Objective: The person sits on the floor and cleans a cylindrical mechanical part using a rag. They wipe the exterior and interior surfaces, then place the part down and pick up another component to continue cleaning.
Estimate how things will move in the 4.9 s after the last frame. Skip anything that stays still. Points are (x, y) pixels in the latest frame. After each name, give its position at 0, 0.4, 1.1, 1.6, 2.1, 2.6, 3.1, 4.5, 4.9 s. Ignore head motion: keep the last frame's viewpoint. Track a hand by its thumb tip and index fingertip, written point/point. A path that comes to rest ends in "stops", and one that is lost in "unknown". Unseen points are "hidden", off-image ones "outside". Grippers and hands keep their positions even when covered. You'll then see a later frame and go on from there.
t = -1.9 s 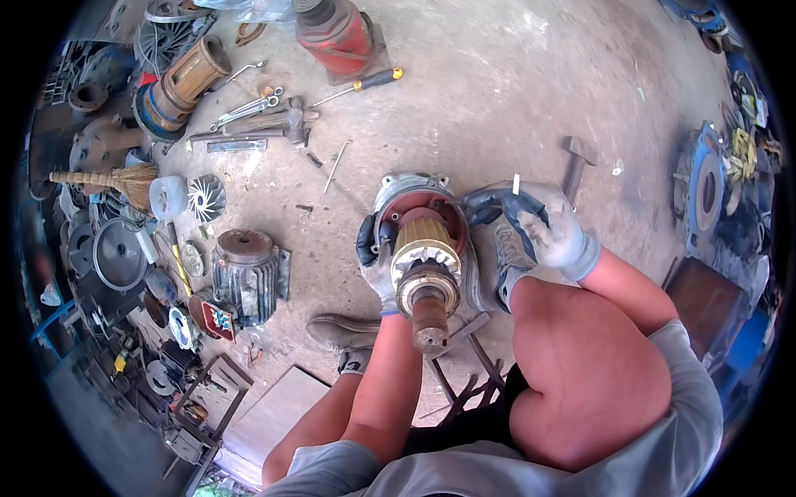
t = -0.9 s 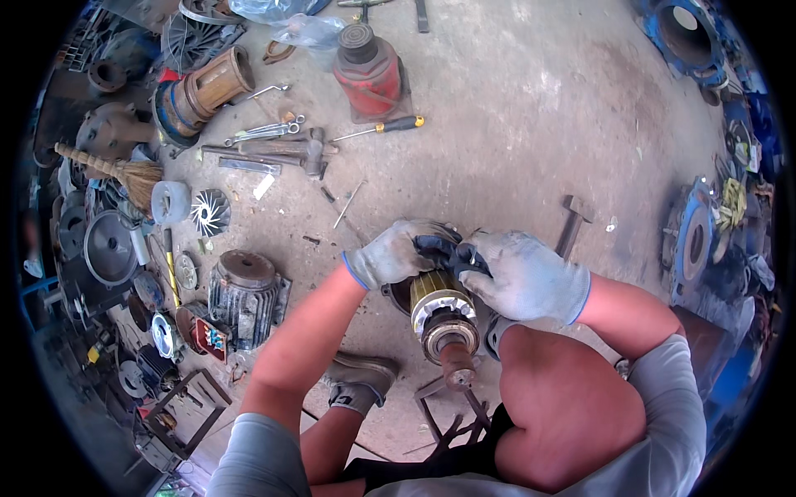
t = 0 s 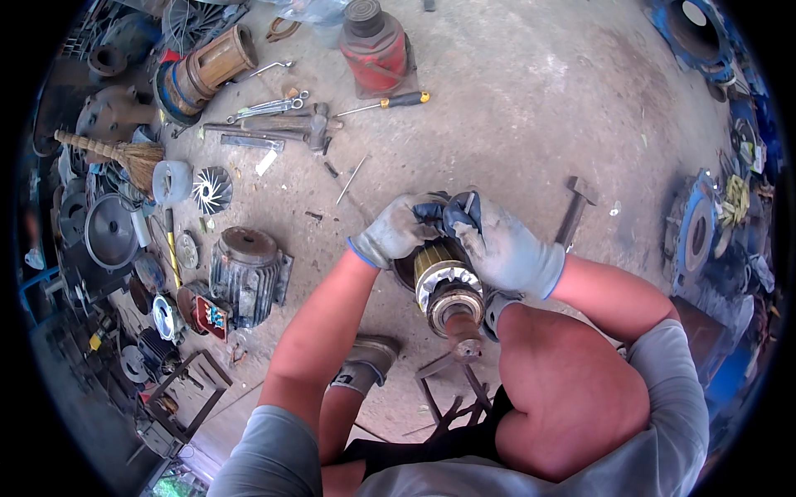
L-shaped socket wrench: (469, 204) (442, 225) (447, 217) (481, 244) (497, 231) (462, 193) (455, 211) hidden hidden
left hand: (440, 237)/(455, 208) (443, 238)/(453, 213) (447, 236)/(458, 214) (457, 234)/(469, 222) (470, 223)/(485, 208) (460, 219)/(469, 205) (451, 218)/(457, 210) (473, 223)/(480, 211) (474, 225)/(479, 213)
right hand: (454, 227)/(451, 213) (447, 234)/(430, 213) (487, 247)/(465, 233) (492, 242)/(469, 224) (493, 243)/(489, 252) (493, 205)/(463, 204) (463, 221)/(454, 204) (499, 177)/(475, 202) (499, 240)/(475, 232)

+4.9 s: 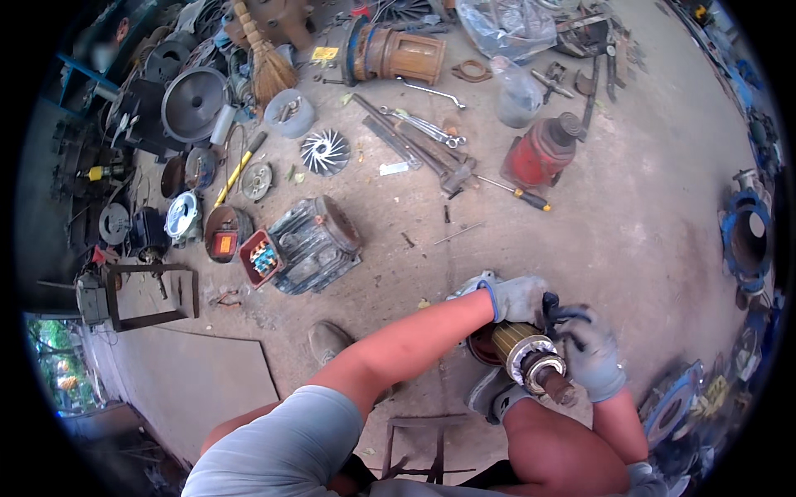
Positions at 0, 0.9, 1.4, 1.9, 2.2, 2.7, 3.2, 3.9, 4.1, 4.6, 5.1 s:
rusty metal-handled hammer: (587, 360) (587, 360) (587, 360) (587, 360) (587, 360) (587, 360) (587, 360) (587, 360) (587, 360) (580, 360) (562, 365)
L-shaped socket wrench: hidden (542, 316) (533, 338) (535, 327) (551, 331) (542, 329) (599, 300) (557, 290) (553, 287) (553, 287) hidden
left hand: (540, 323)/(547, 316) (532, 325)/(542, 315) (526, 325)/(540, 314) (524, 320)/(535, 312) (517, 318)/(530, 310) (523, 320)/(552, 312) (521, 316)/(539, 314) (516, 319)/(521, 321) (520, 324)/(529, 323) (409, 205)/(419, 196) (424, 346)/(420, 344)
right hand: (569, 340)/(562, 326) (563, 329)/(559, 310) (546, 340)/(556, 311) (543, 344)/(547, 324) (545, 340)/(549, 319) (552, 341)/(549, 323) (606, 308)/(602, 291) (547, 323)/(581, 295) (554, 325)/(576, 304) (572, 358)/(588, 358) (567, 359)/(563, 363)

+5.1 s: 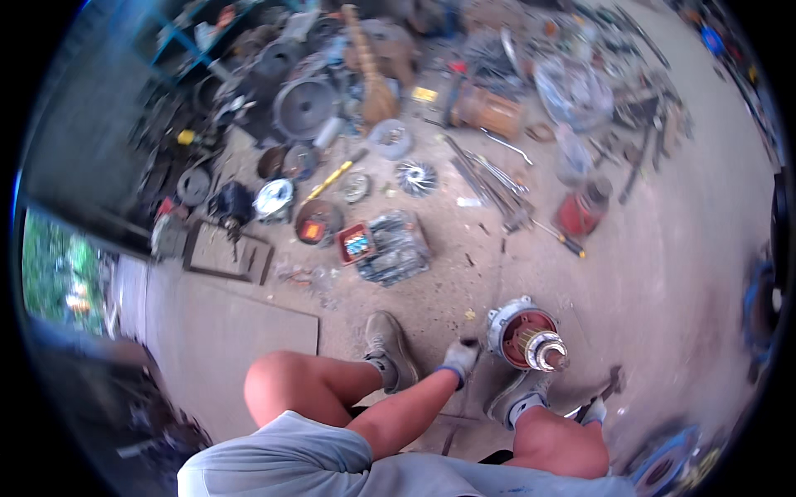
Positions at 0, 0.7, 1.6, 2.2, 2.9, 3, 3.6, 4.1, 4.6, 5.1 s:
motor rotor with shaft and red end cover: (535, 343) (535, 343) (535, 343) (552, 336) (547, 346) (551, 355) (559, 351) (546, 351) (556, 358) (563, 355)
silver bell-shaped housing: (507, 319) (507, 319) (507, 319) (507, 319) (515, 321) (520, 324) (536, 330) (523, 325) (535, 336) (539, 329)
rusty metal-handled hammer: (595, 399) outside (448, 369) (461, 355) (474, 349) (488, 345) (511, 353) (474, 368) (477, 371) (511, 350)
left hand: (485, 342)/(483, 340) (572, 471)/(617, 407) (478, 364)/(477, 366) (471, 366)/(460, 364) (480, 363)/(474, 361) (493, 359)/(488, 355) (514, 360)/(512, 353) stops
right hand: (601, 395)/(596, 399) (613, 460)/(633, 419) (579, 387)/(616, 350) (572, 337)/(575, 332) (604, 355)/(600, 361) (618, 367)/(608, 382) (611, 352)/(601, 368) (605, 366)/(596, 378) (601, 372)/(604, 374) (618, 378)/(612, 384)

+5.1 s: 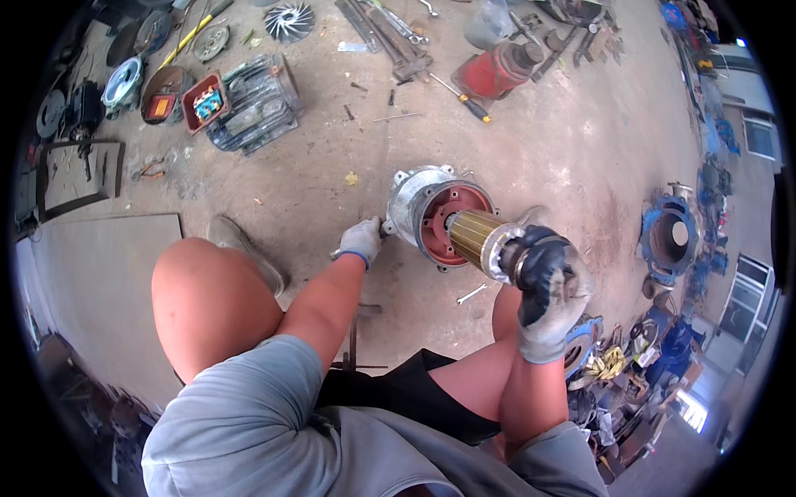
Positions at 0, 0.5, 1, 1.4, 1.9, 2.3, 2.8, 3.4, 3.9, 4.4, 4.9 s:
motor rotor with shaft and red end cover: (478, 237) (499, 254) (482, 240) (514, 265) (497, 239) (545, 283) (493, 292) (498, 288) (510, 282) (500, 283) (500, 298)
silver bell-shaped housing: (412, 203) (421, 212) (409, 202) (420, 213) (408, 203) (420, 207) (420, 207) (431, 201) (440, 142) (447, 147) (447, 147)
rusty metal-handled hammer: (379, 230) (384, 231) (381, 231) (381, 232) (386, 233) (384, 234) (376, 235) (412, 227) (412, 227) (412, 227) (418, 222)
left hand: (381, 238)/(377, 228) (381, 239)/(378, 228) (381, 236)/(378, 227) (379, 237)/(378, 227) (382, 238)/(378, 225) (384, 240)/(378, 228) (384, 233)/(372, 218) (443, 225)/(418, 179) (456, 100)/(444, 102) (379, 133)/(360, 134) (373, 224)/(369, 209)
right hand: (565, 269)/(551, 275) (605, 288)/(577, 307) (556, 262)/(542, 276) (628, 322)/(588, 334) (588, 268)/(565, 283) (648, 336)/(611, 353) (537, 309)/(537, 301) (521, 299)/(524, 296) (532, 284)/(532, 282) (508, 284)/(512, 280) (510, 270)/(506, 275)

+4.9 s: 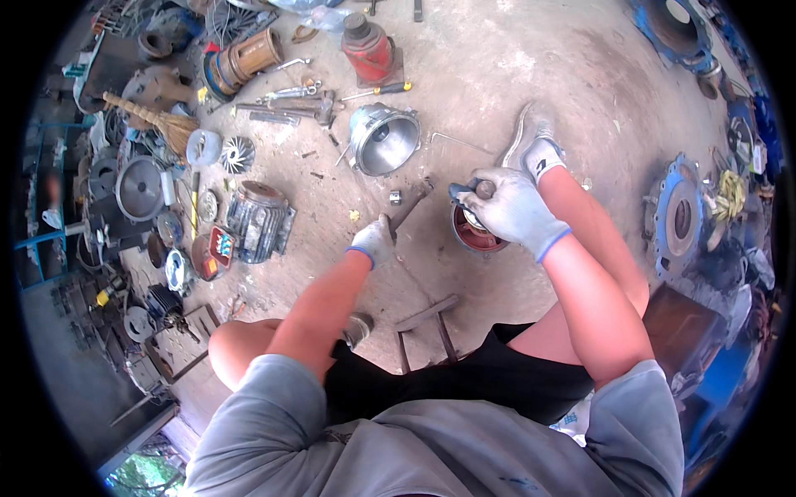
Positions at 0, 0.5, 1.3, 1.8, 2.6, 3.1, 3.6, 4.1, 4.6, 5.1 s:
motor rotor with shaft and red end cover: (479, 225) (487, 229) (462, 248) (376, 284) (453, 218) (446, 224) (372, 294) (378, 307) (375, 281) (350, 271)
rusty metal-handled hammer: (405, 210) (275, 285) (251, 278) stops
left hand: (392, 235)/(383, 226) (251, 293)/(248, 287) (263, 283)/(254, 273) (315, 232)/(318, 230) (338, 233)/(336, 248) (366, 240)/(354, 252) (354, 266)/(387, 276) (363, 300)/(379, 323) (377, 329)/(360, 296) (350, 327)/(331, 278)
right hand: (460, 194)/(475, 198) (452, 184)/(468, 185) (450, 217)/(457, 229) (393, 261)/(389, 259) (493, 149)/(485, 171) (481, 158)/(472, 173) (404, 273)/(399, 251) (400, 287)/(388, 284) (411, 253)/(390, 246) (393, 238)/(374, 212)

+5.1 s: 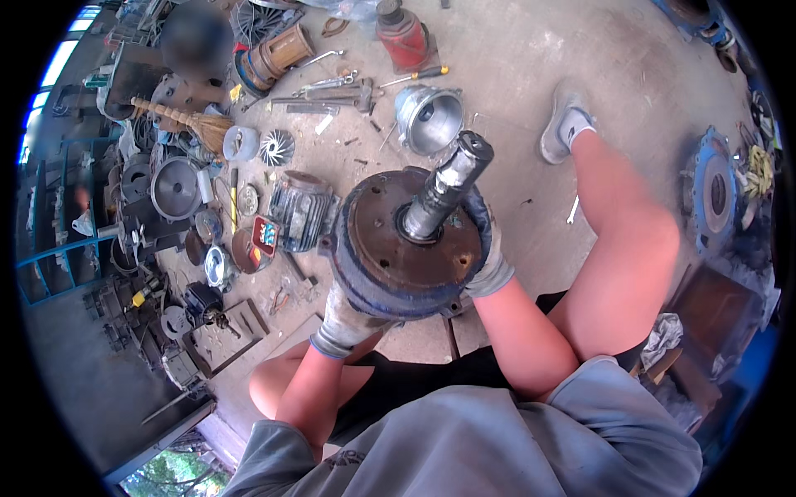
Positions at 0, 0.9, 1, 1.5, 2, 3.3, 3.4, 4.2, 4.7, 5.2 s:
motor rotor with shaft and red end cover: (408, 242) (388, 283) (392, 279) (391, 287) (420, 253) (405, 237) (397, 248) stops
left hand: (405, 305)/(386, 254) (355, 295)/(373, 275) (356, 302)/(376, 277) (361, 292)/(379, 266) (407, 297)/(386, 257) (385, 263)/(376, 240) (375, 242)/(362, 225) (213, 218)/(205, 213) (235, 243)/(225, 231) (266, 189)/(256, 178)
right hand: (453, 204)/(432, 180) (445, 207)/(392, 204) (447, 208)/(396, 202) (443, 206)/(387, 207) (455, 220)/(433, 210) (454, 235)/(443, 245) (456, 229)/(450, 239) (666, 225)/(672, 203) (593, 219)/(598, 208) (601, 235)/(606, 222)

